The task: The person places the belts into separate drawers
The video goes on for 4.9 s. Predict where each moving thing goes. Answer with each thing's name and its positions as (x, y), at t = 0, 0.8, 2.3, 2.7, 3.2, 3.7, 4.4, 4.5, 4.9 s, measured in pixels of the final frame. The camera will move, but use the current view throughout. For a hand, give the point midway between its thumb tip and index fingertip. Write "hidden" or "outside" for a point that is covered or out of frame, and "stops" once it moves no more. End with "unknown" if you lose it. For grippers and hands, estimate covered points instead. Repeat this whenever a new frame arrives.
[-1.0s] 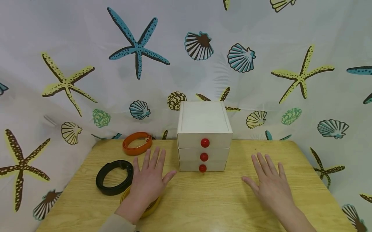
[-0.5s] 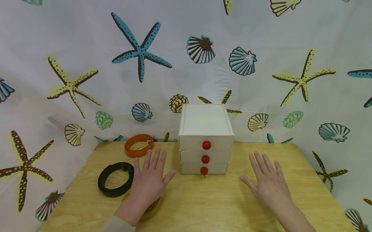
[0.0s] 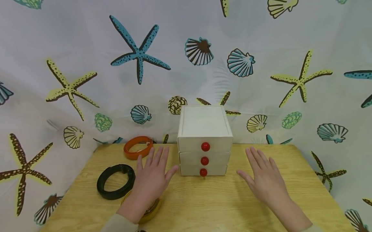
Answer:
left hand: (165, 153) (167, 142) (172, 129) (172, 129) (173, 130) (176, 130) (177, 131) (177, 131) (175, 139)
right hand: (227, 155) (223, 142) (217, 125) (216, 123) (215, 124) (217, 125) (220, 122) (220, 122) unknown

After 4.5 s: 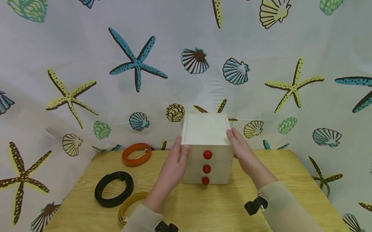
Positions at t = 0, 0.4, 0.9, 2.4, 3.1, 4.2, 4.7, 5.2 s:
white drawer with red knob: (208, 152) (208, 152) (208, 152) (207, 152) (207, 153) (207, 156) (208, 159) (208, 162)
left hand: (174, 137) (173, 144) (186, 152) (199, 151) (199, 152) (199, 159) (200, 164) (200, 169)

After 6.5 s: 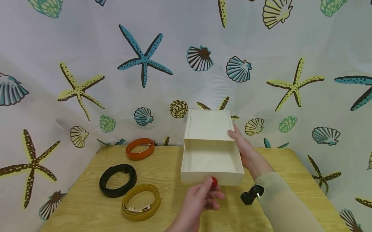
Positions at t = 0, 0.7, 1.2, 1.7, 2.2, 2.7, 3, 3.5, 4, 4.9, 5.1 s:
left hand: (203, 176) (204, 181) (204, 182) (202, 182) (199, 184) (191, 187) (186, 189) (177, 189) (167, 188) (150, 196) (149, 198)

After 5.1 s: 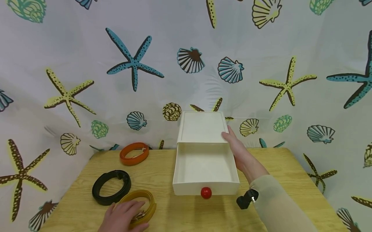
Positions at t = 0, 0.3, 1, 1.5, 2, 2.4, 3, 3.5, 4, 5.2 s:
coiled yellow belt: (136, 208) (136, 208) (136, 208) (136, 208) (136, 207) (136, 206) (136, 198) (137, 186) (139, 173) (166, 152)
left hand: (143, 204) (141, 206) (139, 208) (138, 208) (138, 208) (138, 206) (138, 198) (138, 187) (140, 177) (164, 160)

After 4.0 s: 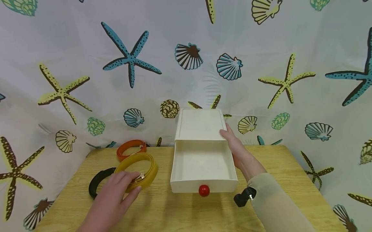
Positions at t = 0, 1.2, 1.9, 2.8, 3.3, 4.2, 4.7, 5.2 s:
coiled yellow belt: (136, 171) (163, 151) (188, 150) (201, 157) (204, 158) (209, 159) stops
left hand: (137, 175) (162, 158) (182, 157) (194, 160) (196, 160) stops

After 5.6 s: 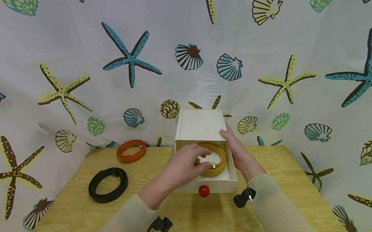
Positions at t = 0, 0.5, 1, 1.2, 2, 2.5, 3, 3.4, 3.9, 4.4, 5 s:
left hand: (198, 156) (196, 152) (192, 152) (192, 153) (191, 165) (193, 177) (194, 186) (195, 190) (195, 192) (195, 189) (197, 187)

